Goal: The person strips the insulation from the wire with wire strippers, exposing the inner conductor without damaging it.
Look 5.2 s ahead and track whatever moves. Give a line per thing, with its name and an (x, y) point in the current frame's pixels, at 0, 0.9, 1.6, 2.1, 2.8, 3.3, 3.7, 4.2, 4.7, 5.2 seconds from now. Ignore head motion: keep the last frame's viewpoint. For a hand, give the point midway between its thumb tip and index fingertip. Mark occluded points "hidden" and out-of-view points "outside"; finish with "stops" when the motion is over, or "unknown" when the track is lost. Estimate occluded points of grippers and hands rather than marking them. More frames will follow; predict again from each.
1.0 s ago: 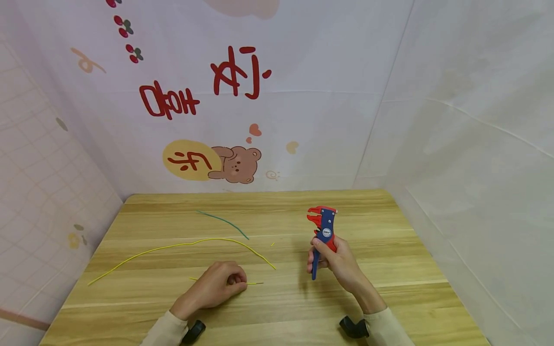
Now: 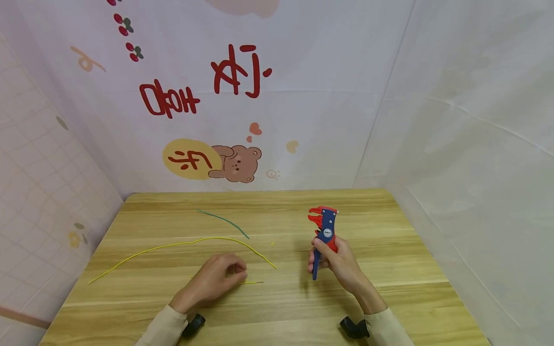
long yellow wire: (182, 243) (182, 243) (182, 243) (182, 243) (181, 242) (181, 243) (181, 243) (179, 245) (173, 254) (166, 263)
left hand: (245, 278) (250, 262) (256, 257) (259, 256) (261, 258) (259, 259) (259, 260) (258, 256) (256, 253) (252, 252)

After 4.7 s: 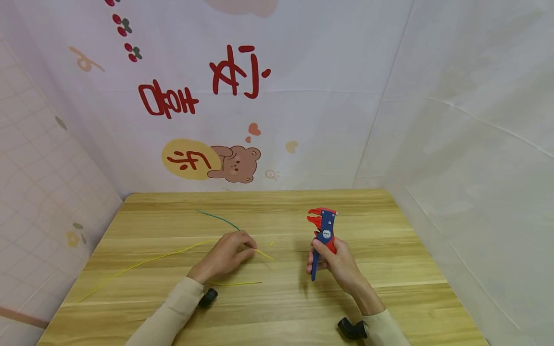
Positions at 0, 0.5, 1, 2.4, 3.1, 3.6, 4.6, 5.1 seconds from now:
red and blue wire stripper: (325, 236) (324, 237) (324, 237) (318, 241) (310, 249) (300, 258) stops
long yellow wire: (171, 254) (164, 263) (162, 262) (159, 265) (160, 267) (170, 270) (175, 272) (176, 273)
left hand: (254, 254) (251, 252) (249, 248) (249, 245) (250, 245) (251, 244) (253, 242) (256, 243)

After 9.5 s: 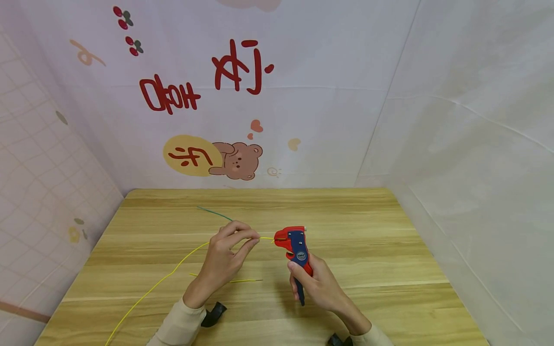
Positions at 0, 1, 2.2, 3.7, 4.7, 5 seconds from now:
red and blue wire stripper: (299, 258) (300, 257) (302, 254) (302, 254) (317, 247) (318, 247)
right hand: (286, 266) (288, 267) (293, 268) (293, 266) (306, 260) (308, 258)

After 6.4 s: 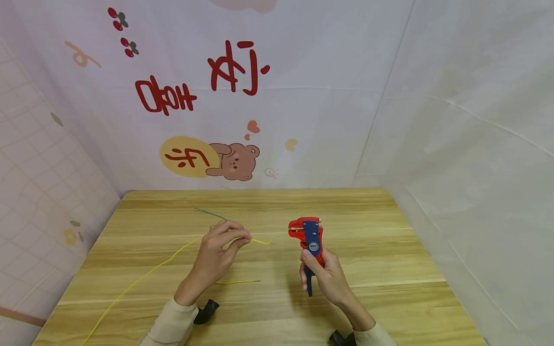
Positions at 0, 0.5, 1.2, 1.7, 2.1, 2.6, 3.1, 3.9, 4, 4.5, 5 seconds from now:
left hand: (249, 242) (250, 247) (254, 257) (254, 259) (254, 262) (255, 266) (254, 266) (247, 252) (247, 250) (239, 239) (235, 234)

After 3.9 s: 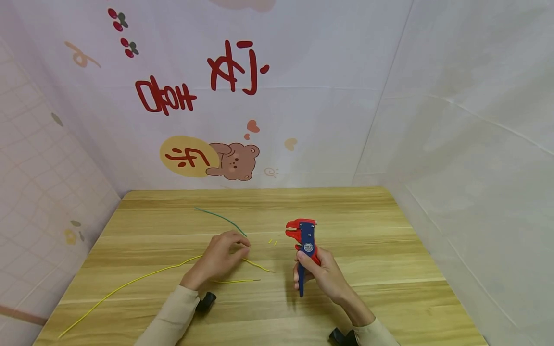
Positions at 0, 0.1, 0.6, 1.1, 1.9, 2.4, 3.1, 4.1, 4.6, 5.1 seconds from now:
red and blue wire stripper: (307, 250) (307, 250) (306, 249) (311, 246) (319, 242) (319, 242) (317, 243) (315, 244) stops
short green wire: (223, 218) (223, 218) (223, 218) (223, 218) (222, 218) (216, 225) (210, 232) (210, 228) (214, 229) (221, 231)
left hand: (247, 251) (247, 249) (239, 238) (235, 233) (236, 232) (235, 234) (232, 233) (231, 225) (235, 226) (239, 229)
right hand: (296, 260) (296, 260) (295, 259) (300, 256) (308, 250) (308, 250) (306, 251) (304, 253) stops

